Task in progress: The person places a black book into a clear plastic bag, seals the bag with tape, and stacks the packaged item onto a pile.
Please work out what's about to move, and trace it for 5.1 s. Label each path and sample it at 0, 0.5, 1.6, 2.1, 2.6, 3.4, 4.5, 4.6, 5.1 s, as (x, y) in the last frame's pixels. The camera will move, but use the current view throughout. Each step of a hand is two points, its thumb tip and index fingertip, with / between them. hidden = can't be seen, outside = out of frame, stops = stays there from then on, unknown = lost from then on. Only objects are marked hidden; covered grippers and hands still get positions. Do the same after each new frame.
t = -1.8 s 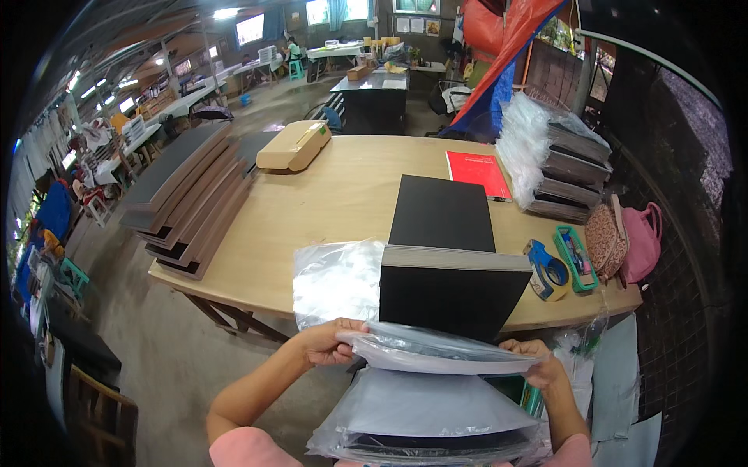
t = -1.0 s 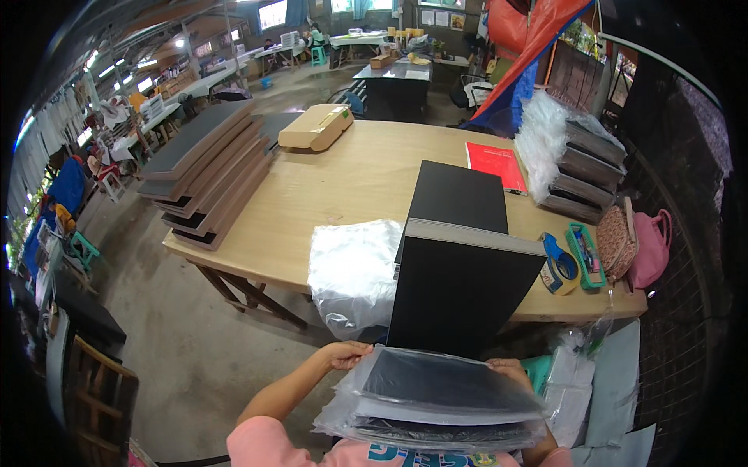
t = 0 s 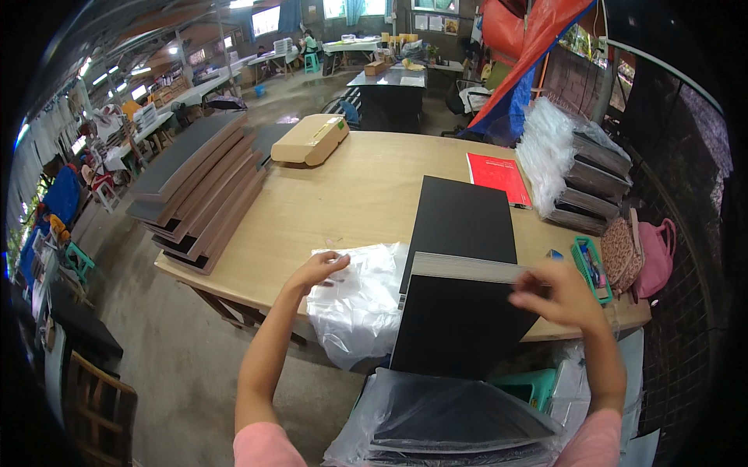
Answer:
thick black book: (450, 344) (450, 344) (450, 344) (450, 344) (450, 344) (464, 360) (453, 353) stops
clear plastic bag: (356, 301) (362, 282) (430, 373) (525, 391) (478, 382) (488, 337) (445, 408) (447, 409) (440, 410)
left hand: (349, 264)/(341, 262) (346, 227)/(340, 217) (325, 334)/(341, 339) (415, 399)/(426, 394) (365, 299)/(378, 344) (390, 312)/(386, 306) (376, 362)/(377, 366) (377, 366)/(377, 368) (383, 367)/(380, 372)
right hand: (516, 304)/(526, 291) (363, 234)/(360, 225) (513, 389)/(488, 394) (553, 340)/(539, 347) (550, 394)/(501, 412) (547, 351)/(547, 350) (495, 390)/(491, 391) (500, 396)/(497, 397) (487, 389)/(487, 380)

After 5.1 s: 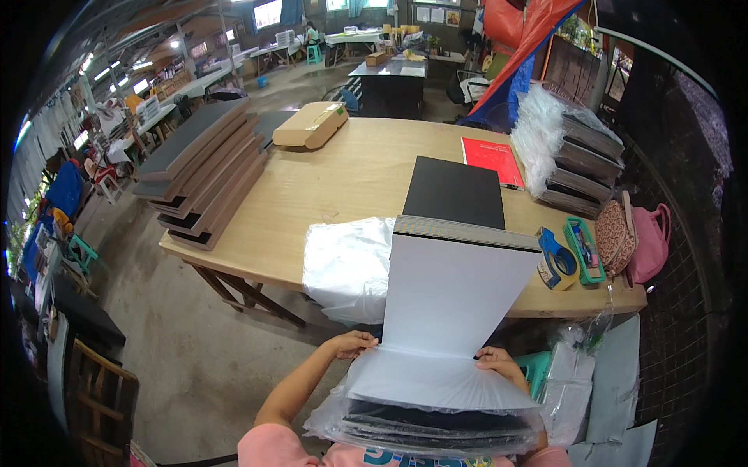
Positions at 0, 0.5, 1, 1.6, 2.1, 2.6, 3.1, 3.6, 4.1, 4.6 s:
thick black book: (442, 327) (444, 327) (438, 324) (438, 324) (438, 324) (438, 324) (438, 324) (438, 324) (451, 316) (449, 312)
clear plastic bag: (347, 269) (347, 269) (353, 266) (354, 264) (351, 265) (403, 336) (490, 352) (463, 362) (460, 289) (449, 336)
left hand: (377, 340)/(374, 345) (324, 252)/(316, 240) (327, 238)/(315, 226) (336, 218)/(326, 208) (328, 274)/(340, 292) (275, 307)/(296, 332) (407, 386)/(405, 387) (394, 343)/(393, 353) (383, 274)/(399, 244) (373, 313)/(379, 319)
right hand: (479, 365)/(479, 357) (489, 357)/(488, 356) (505, 349)/(510, 344) (348, 225)/(348, 214) (336, 247)/(335, 240) (475, 378)/(459, 374) (548, 397)/(528, 403) (545, 342)/(531, 349) (537, 278)/(539, 274) (515, 351)/(511, 353)

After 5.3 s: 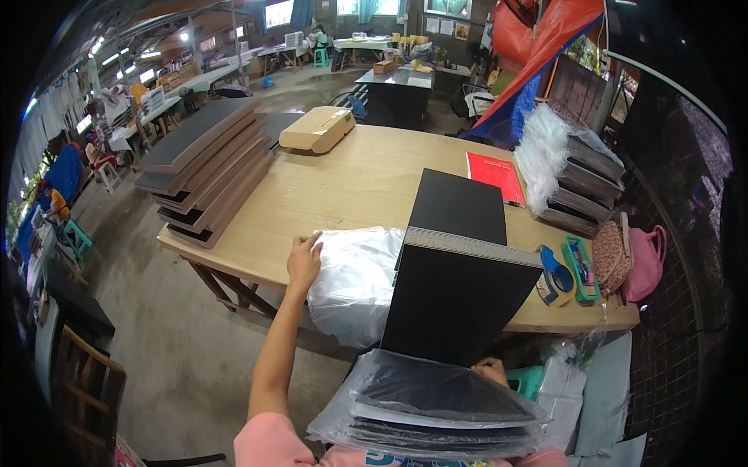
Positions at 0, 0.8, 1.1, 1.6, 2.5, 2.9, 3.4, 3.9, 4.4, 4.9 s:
thick black book: (442, 333) (471, 296) (471, 296) (471, 296) (471, 296) (471, 296) (462, 299) (445, 331) (443, 333) (435, 327)
clear plastic bag: (354, 283) (356, 272) (357, 271) (357, 268) (487, 363) (470, 316) (459, 332) (442, 364) stops
left hand: (325, 251)/(325, 251) (346, 218)/(337, 215) (354, 215)/(343, 205) (340, 267)/(340, 271) (380, 341)/(396, 343) (398, 299)/(404, 288) (393, 313)/(396, 315) (370, 344)/(373, 348) (328, 257)/(330, 259) (331, 243)/(328, 239)
right hand: (477, 367)/(479, 369) (361, 216)/(364, 209) (365, 218)/(365, 214) (353, 228)/(354, 221) (568, 340)/(538, 360) (548, 336)/(545, 328) (536, 329)/(531, 329) (487, 377)/(482, 376) (471, 368)/(471, 370) (491, 273)/(498, 267)

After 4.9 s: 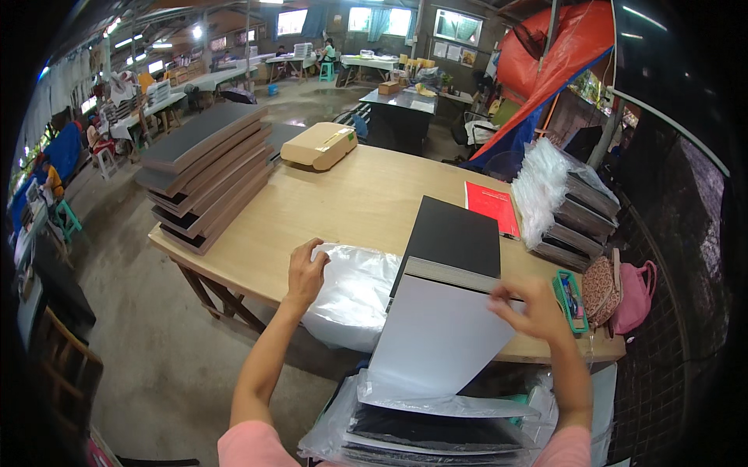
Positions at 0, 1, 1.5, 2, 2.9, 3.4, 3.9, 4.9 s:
clear plastic bag: (438, 397) (420, 417) (408, 419) stops
left hand: (329, 262)/(327, 257) (367, 413)/(377, 407) (392, 331)/(386, 305) (406, 308)/(399, 293) (331, 283)/(321, 273) (351, 257)/(344, 248) (344, 247)/(332, 221) (362, 238)/(348, 237)
right hand: (492, 306)/(498, 301) (467, 428)/(468, 419) (454, 386)/(466, 369) (448, 375)/(454, 365) (457, 284)/(457, 270) (374, 275)/(364, 252) (372, 277)/(360, 259) (372, 250)/(367, 227)

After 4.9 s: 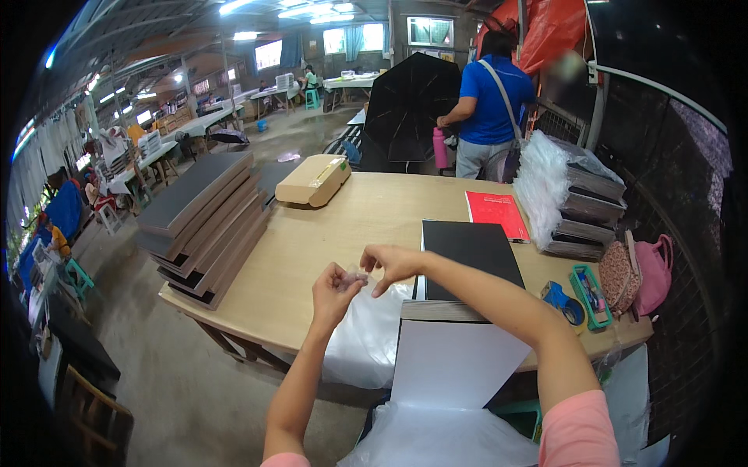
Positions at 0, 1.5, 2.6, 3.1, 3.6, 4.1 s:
thick black book: (450, 383) (450, 383) (463, 367) (458, 378) stops
clear plastic bag: (362, 333) (532, 392) (472, 408) (442, 449) (447, 453) (447, 453)
left hand: (362, 280)/(348, 281) (441, 431)/(423, 422) (397, 374)/(401, 376) (378, 400)/(379, 402) (374, 350)/(369, 328) (346, 283)/(343, 282)
right hand: (374, 289)/(366, 266) (578, 405)/(559, 416) (543, 379)/(540, 383) (490, 416)/(490, 416) (505, 406)/(512, 403) (393, 290)/(390, 271)

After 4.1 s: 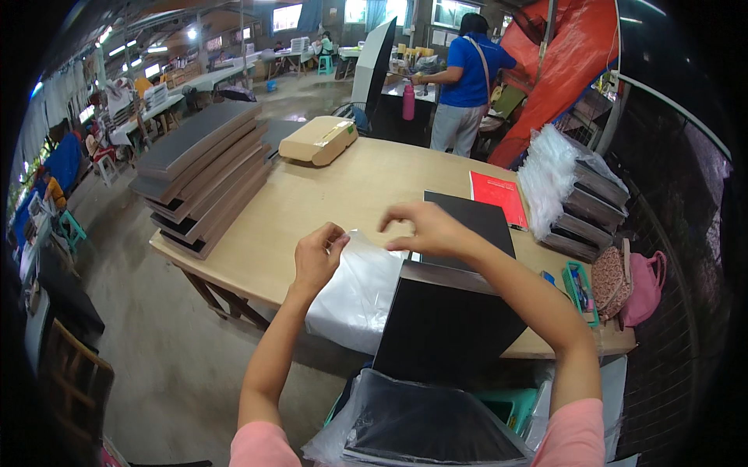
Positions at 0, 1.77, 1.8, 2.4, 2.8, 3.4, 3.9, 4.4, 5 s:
thick black book: (438, 350) (438, 350) (438, 350) (438, 350) (438, 350) (454, 340) (441, 355) (441, 356) (434, 357)
clear plastic bag: (354, 292) (370, 355) (378, 362) (497, 378) (458, 355) (459, 364) (432, 401) (422, 411) (426, 412)
left hand: (344, 239)/(342, 239) (290, 346)/(307, 356) (292, 338)/(310, 353) (423, 372)/(427, 388) (370, 317)/(398, 331) (388, 349)/(397, 339) (365, 371)/(369, 373) (354, 357)/(353, 358) (338, 255)/(336, 251)
right hand: (392, 250)/(392, 231) (432, 348)/(419, 348) (442, 370)/(429, 372) (549, 386)/(529, 405) (551, 386)/(539, 388) (539, 359)/(537, 359) (491, 406)/(486, 408) (466, 404)/(467, 393) (504, 322)/(514, 311)

